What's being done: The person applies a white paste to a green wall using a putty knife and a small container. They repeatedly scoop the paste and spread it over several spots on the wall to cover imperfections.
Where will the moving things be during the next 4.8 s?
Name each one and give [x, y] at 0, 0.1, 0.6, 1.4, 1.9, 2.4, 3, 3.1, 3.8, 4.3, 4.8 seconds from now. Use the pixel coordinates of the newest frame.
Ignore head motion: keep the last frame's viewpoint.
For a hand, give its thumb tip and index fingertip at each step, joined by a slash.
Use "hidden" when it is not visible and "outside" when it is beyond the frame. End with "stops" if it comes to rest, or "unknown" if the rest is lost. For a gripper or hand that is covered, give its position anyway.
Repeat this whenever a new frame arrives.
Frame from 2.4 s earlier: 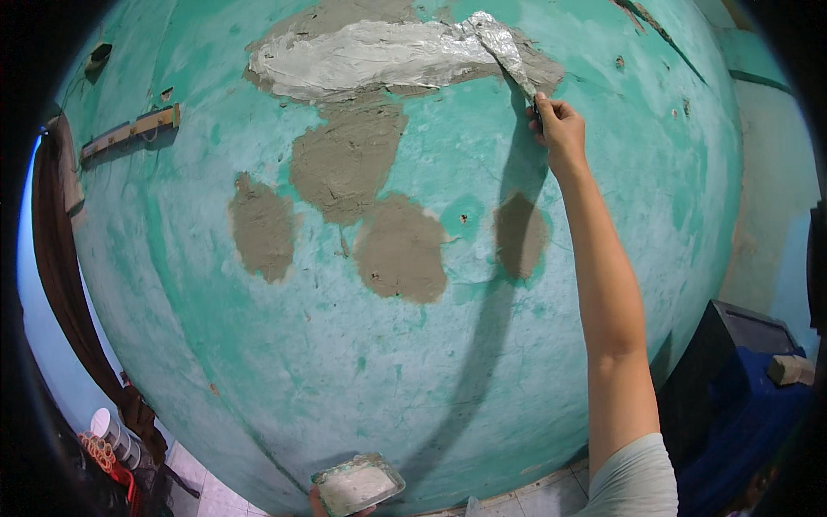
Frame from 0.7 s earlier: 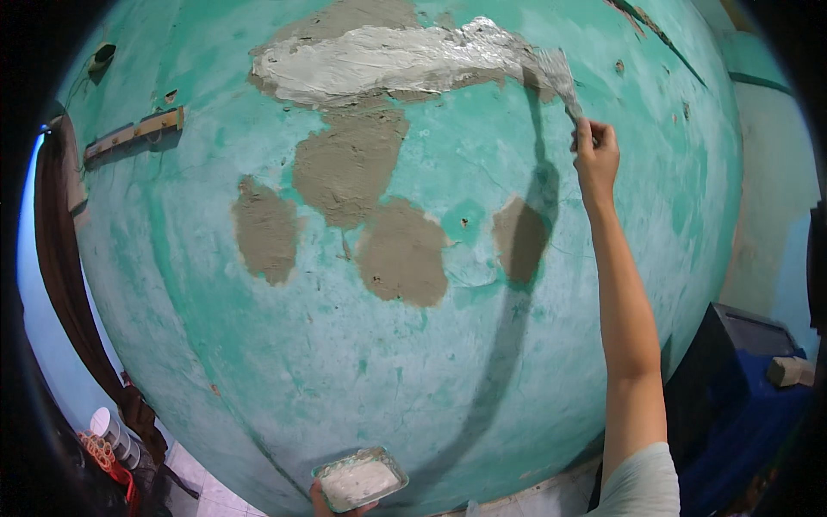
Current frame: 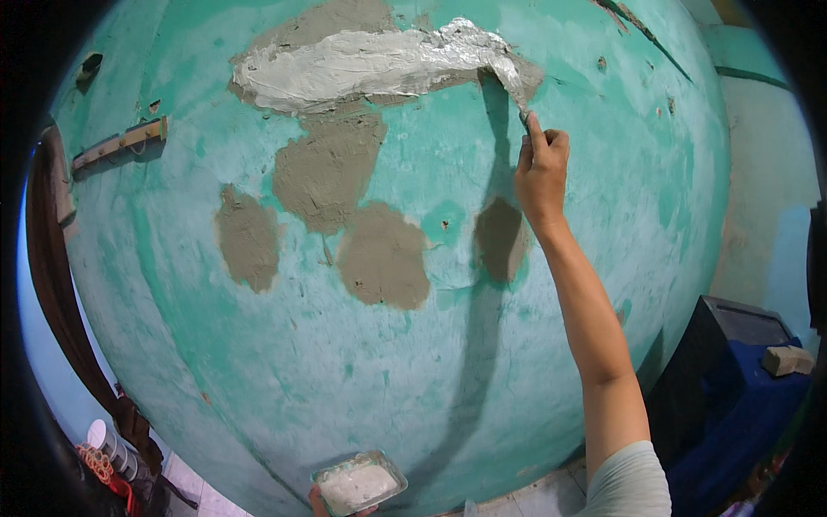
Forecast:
putty knife: [519, 100] [524, 84] [526, 103] [539, 84] [543, 99] [531, 108] [529, 99] [526, 121] [501, 129] [480, 131] [452, 130]
left hand: [317, 484]/[338, 474] [314, 483]/[335, 472] [315, 484]/[340, 475] [317, 481]/[344, 473] [326, 486]/[345, 477] [339, 490]/[348, 479] [329, 483]/[346, 475] [336, 484]/[353, 476] [328, 478]/[348, 469] [316, 482]/[343, 471] [335, 490]/[344, 479]
right hand: [523, 138]/[527, 113] [527, 122]/[531, 97] [529, 143]/[533, 119] [538, 123]/[544, 101] [543, 139]/[550, 123] [535, 127]/[537, 137] [539, 116]/[539, 125] [536, 139]/[536, 149] [514, 148]/[510, 160] [492, 149]/[491, 160] [463, 152]/[463, 163]

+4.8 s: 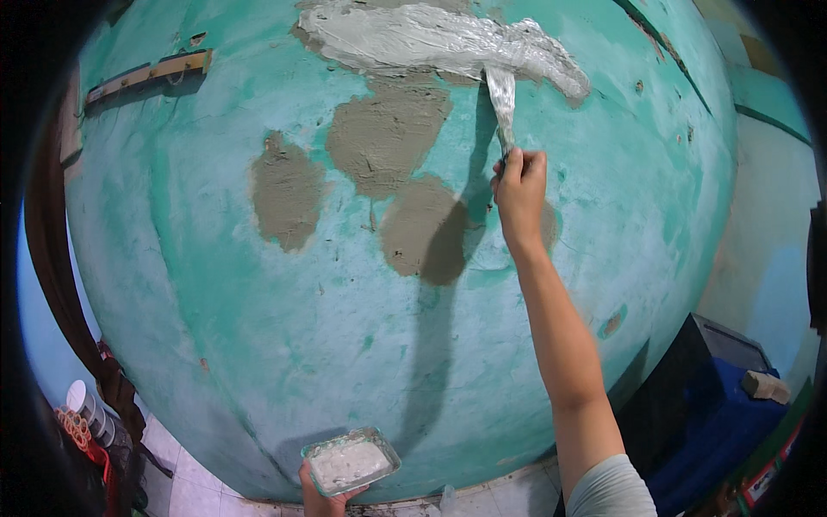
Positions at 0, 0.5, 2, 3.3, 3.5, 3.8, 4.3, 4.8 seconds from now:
putty knife: [505, 121] [440, 69] [505, 86] [510, 108] [474, 86] [535, 110] [407, 52] [516, 83]
left hand: [341, 468]/[349, 456] [331, 469]/[342, 459] [330, 459]/[345, 449] [335, 462]/[347, 453] [333, 466]/[344, 456] [343, 470]/[354, 461] [330, 465]/[342, 455] [321, 457]/[334, 444]
right hand: [513, 145]/[509, 154] [471, 80]/[483, 93] [534, 96]/[546, 99] [541, 116]/[553, 121] [514, 105]/[526, 111] [562, 126]/[571, 135] [445, 64]/[462, 71] [539, 104]/[547, 116]

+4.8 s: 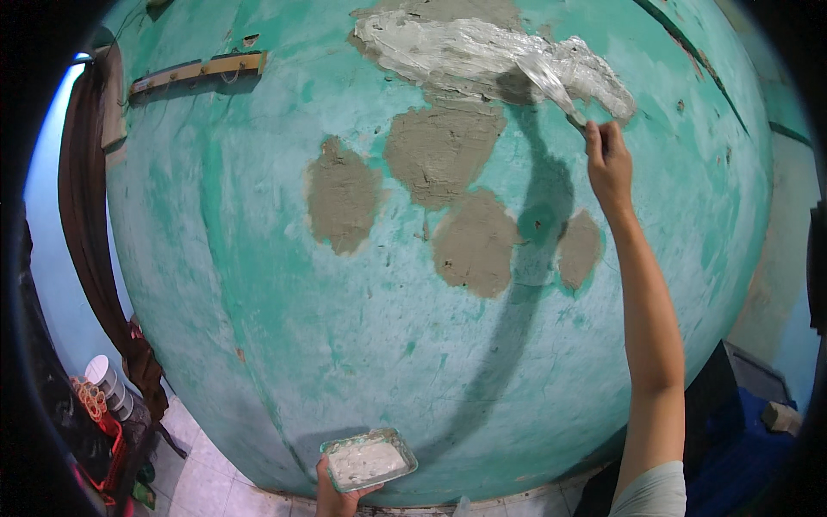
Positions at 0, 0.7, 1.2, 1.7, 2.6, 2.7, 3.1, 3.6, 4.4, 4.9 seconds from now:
putty knife: [562, 101] [575, 107] [525, 91] [527, 78] [557, 138] [557, 135] [402, 58] [449, 94] [399, 56] [470, 116]
small plastic container of white paste: [370, 460] [367, 459] [368, 461] [371, 460] [363, 464] [359, 463] [354, 466] stops
left hand: [347, 455]/[360, 445] [342, 456]/[364, 450] [340, 458]/[359, 449] [344, 460]/[361, 449] [351, 468]/[367, 461] [348, 470]/[364, 462] [341, 472]/[352, 461] [303, 465]/[335, 454] stops
right hand: [584, 123]/[591, 135] [590, 132]/[597, 142] [545, 113]/[556, 120] [551, 96]/[561, 109] [571, 164]/[578, 172] [567, 164]/[574, 168] [430, 77]/[431, 61] [474, 118]/[471, 104] [423, 69]/[425, 57] [501, 139]/[490, 118]

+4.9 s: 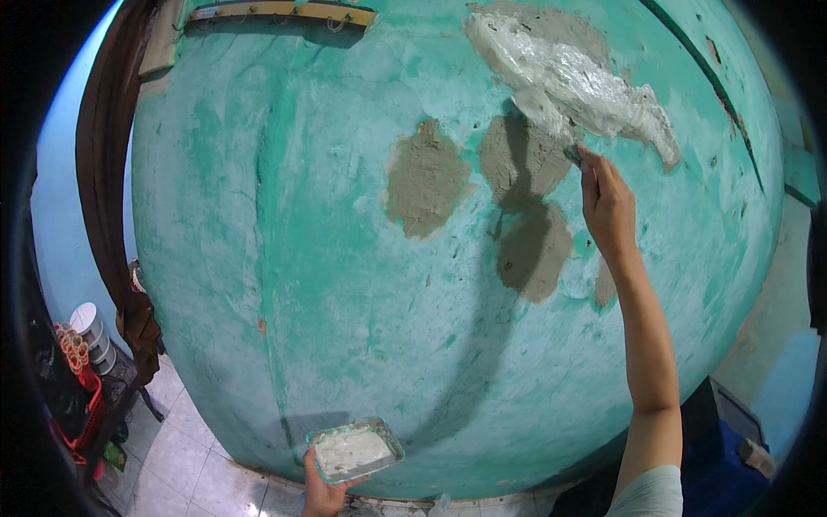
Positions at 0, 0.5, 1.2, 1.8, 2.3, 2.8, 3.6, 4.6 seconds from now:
putty knife: [560, 134] [582, 135] [624, 161] [586, 115] [602, 141] [592, 117] [610, 165] [597, 143]
small plastic container of white paste: [355, 451] [365, 450] [377, 451] stops
left hand: [306, 447]/[337, 439] [323, 448]/[345, 439] [360, 451]/[371, 442] [357, 441]/[375, 434] [373, 450]/[383, 440] [367, 452]/[373, 441] [374, 458]/[385, 451] [345, 437]/[370, 429]
right hand: [581, 163]/[577, 142] [615, 165]/[606, 145] [650, 196]/[646, 176] [606, 143]/[605, 126] [616, 173]/[614, 157] [607, 143]/[605, 129] [615, 194]/[621, 178] [604, 183]/[610, 165]

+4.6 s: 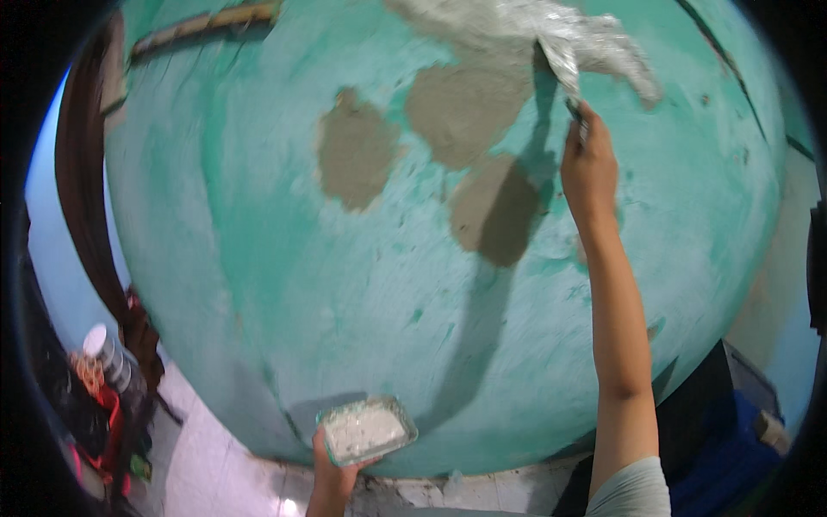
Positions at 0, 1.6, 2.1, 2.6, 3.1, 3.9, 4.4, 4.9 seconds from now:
putty knife: [569, 85] [407, 436] [396, 452] [393, 457] [394, 463] [378, 451] stops
small plastic container of white paste: [367, 430] [361, 446] [364, 447] [367, 450] [367, 449] [366, 445] stops
left hand: [330, 417]/[358, 408] [319, 451]/[337, 442] [326, 450]/[346, 444] [330, 451]/[349, 448] [329, 451]/[349, 445] [328, 448]/[349, 440] [325, 444]/[346, 436] unknown
right hand: [582, 129]/[588, 109] [438, 433]/[429, 423] [424, 450]/[414, 440] [418, 455]/[408, 446] [420, 463]/[418, 460] [416, 462]/[401, 453] [420, 461]/[407, 451] [410, 460]/[399, 448]

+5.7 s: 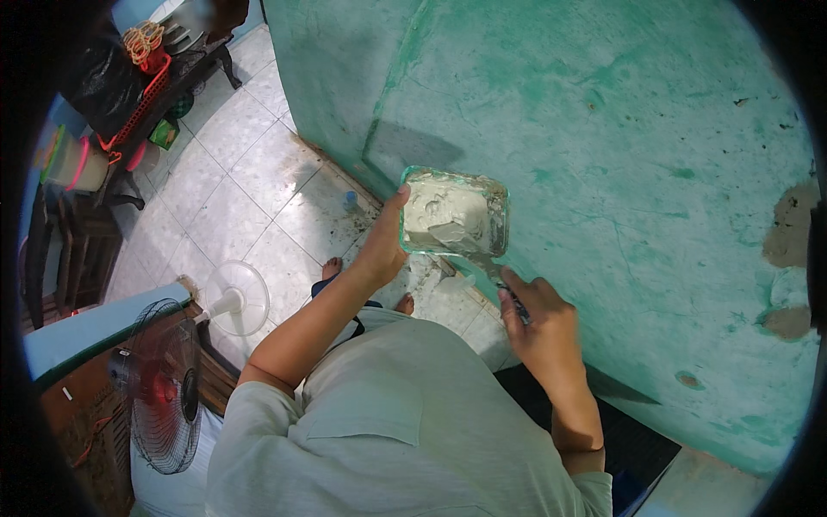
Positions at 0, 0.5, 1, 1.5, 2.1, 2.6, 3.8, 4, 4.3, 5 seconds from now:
putty knife: [478, 257] [489, 243] [476, 247] [472, 241] [462, 256] [478, 258] [492, 259] [491, 264] [493, 260] [483, 266]
small plastic container of white paste: [454, 212] [456, 211] [461, 222] [459, 236] [455, 245] [453, 240] [453, 223] stops
left hand: [404, 185]/[430, 185] [405, 186]/[431, 187] [413, 193]/[438, 194] [422, 200]/[442, 201] [421, 199]/[445, 207] [412, 197]/[436, 205] [402, 192]/[422, 193] stops
right hand: [506, 293]/[509, 268] [503, 283]/[508, 255] [487, 280]/[491, 250] [506, 276]/[500, 249] [509, 287]/[495, 264] [510, 288]/[501, 263] [514, 290]/[521, 269] [515, 295]/[520, 272] [517, 289]/[518, 268] [508, 296]/[506, 276]

